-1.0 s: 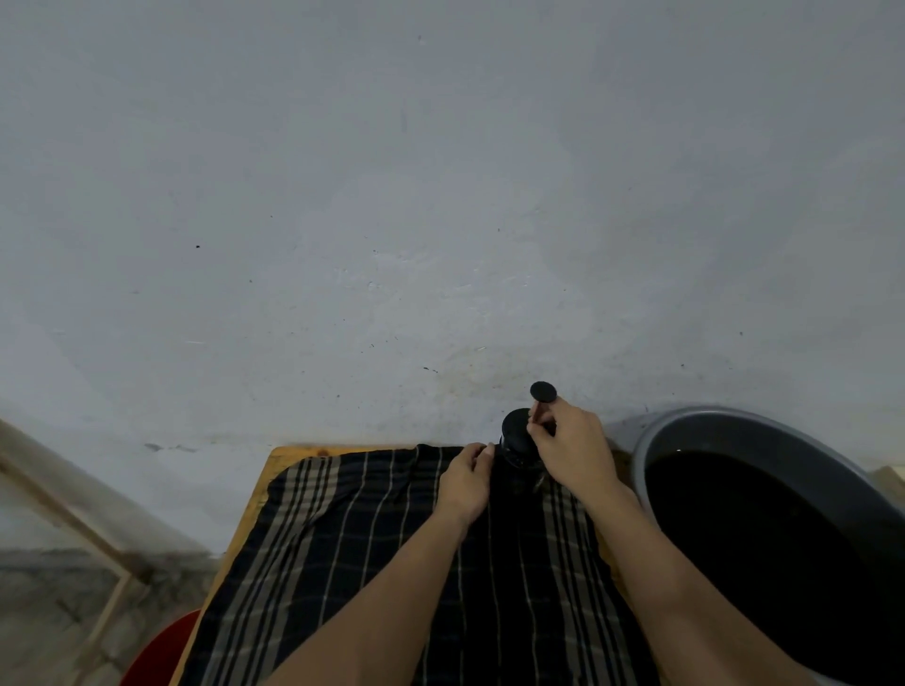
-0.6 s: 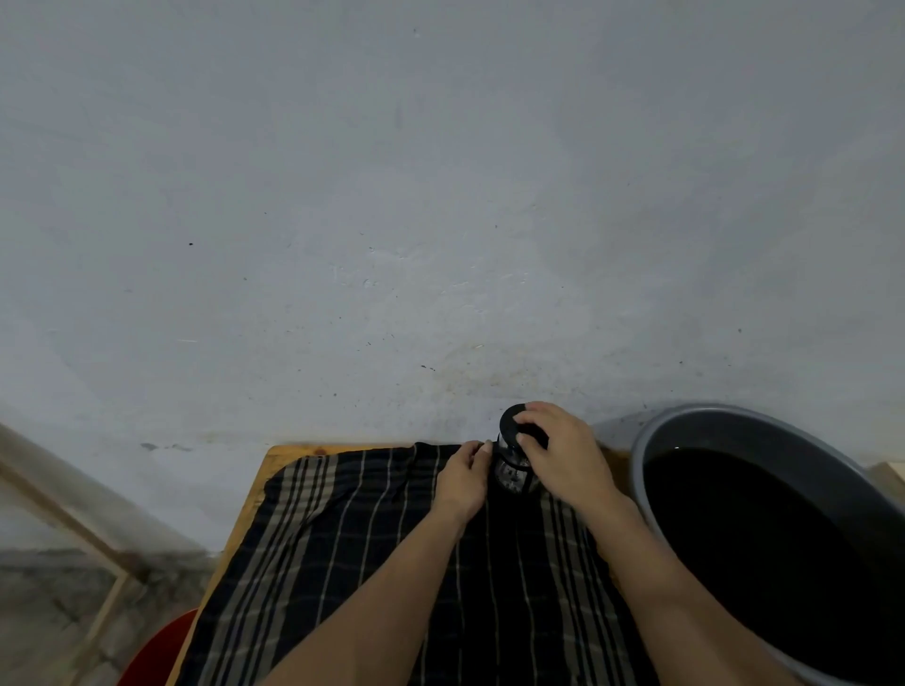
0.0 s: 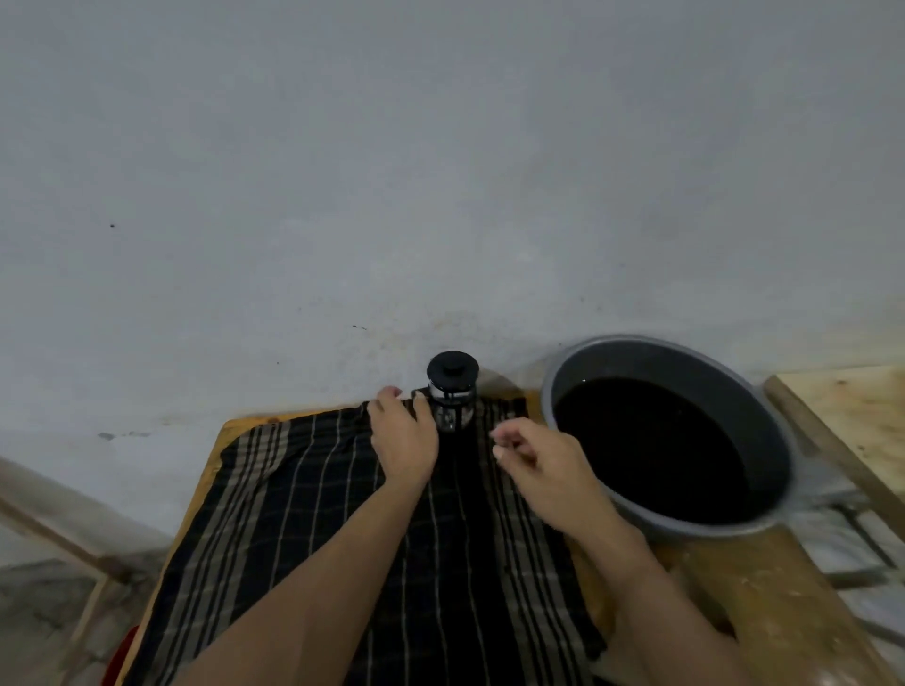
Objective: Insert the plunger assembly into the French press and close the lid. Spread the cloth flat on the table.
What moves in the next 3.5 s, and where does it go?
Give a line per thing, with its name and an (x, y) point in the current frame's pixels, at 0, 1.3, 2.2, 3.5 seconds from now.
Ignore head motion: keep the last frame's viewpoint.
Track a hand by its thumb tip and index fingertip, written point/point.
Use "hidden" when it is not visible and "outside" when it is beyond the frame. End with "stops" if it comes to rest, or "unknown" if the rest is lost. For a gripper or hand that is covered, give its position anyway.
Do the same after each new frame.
tan cloth: (686, 587) outside (803, 666) outside
left hand: (414, 394)/(399, 395) (665, 664)/(628, 598) (765, 543)/(750, 532) (778, 685)/(784, 684)
right hand: (497, 447)/(485, 435) (707, 634)/(708, 624) (779, 600)/(712, 566) outside/(899, 637)

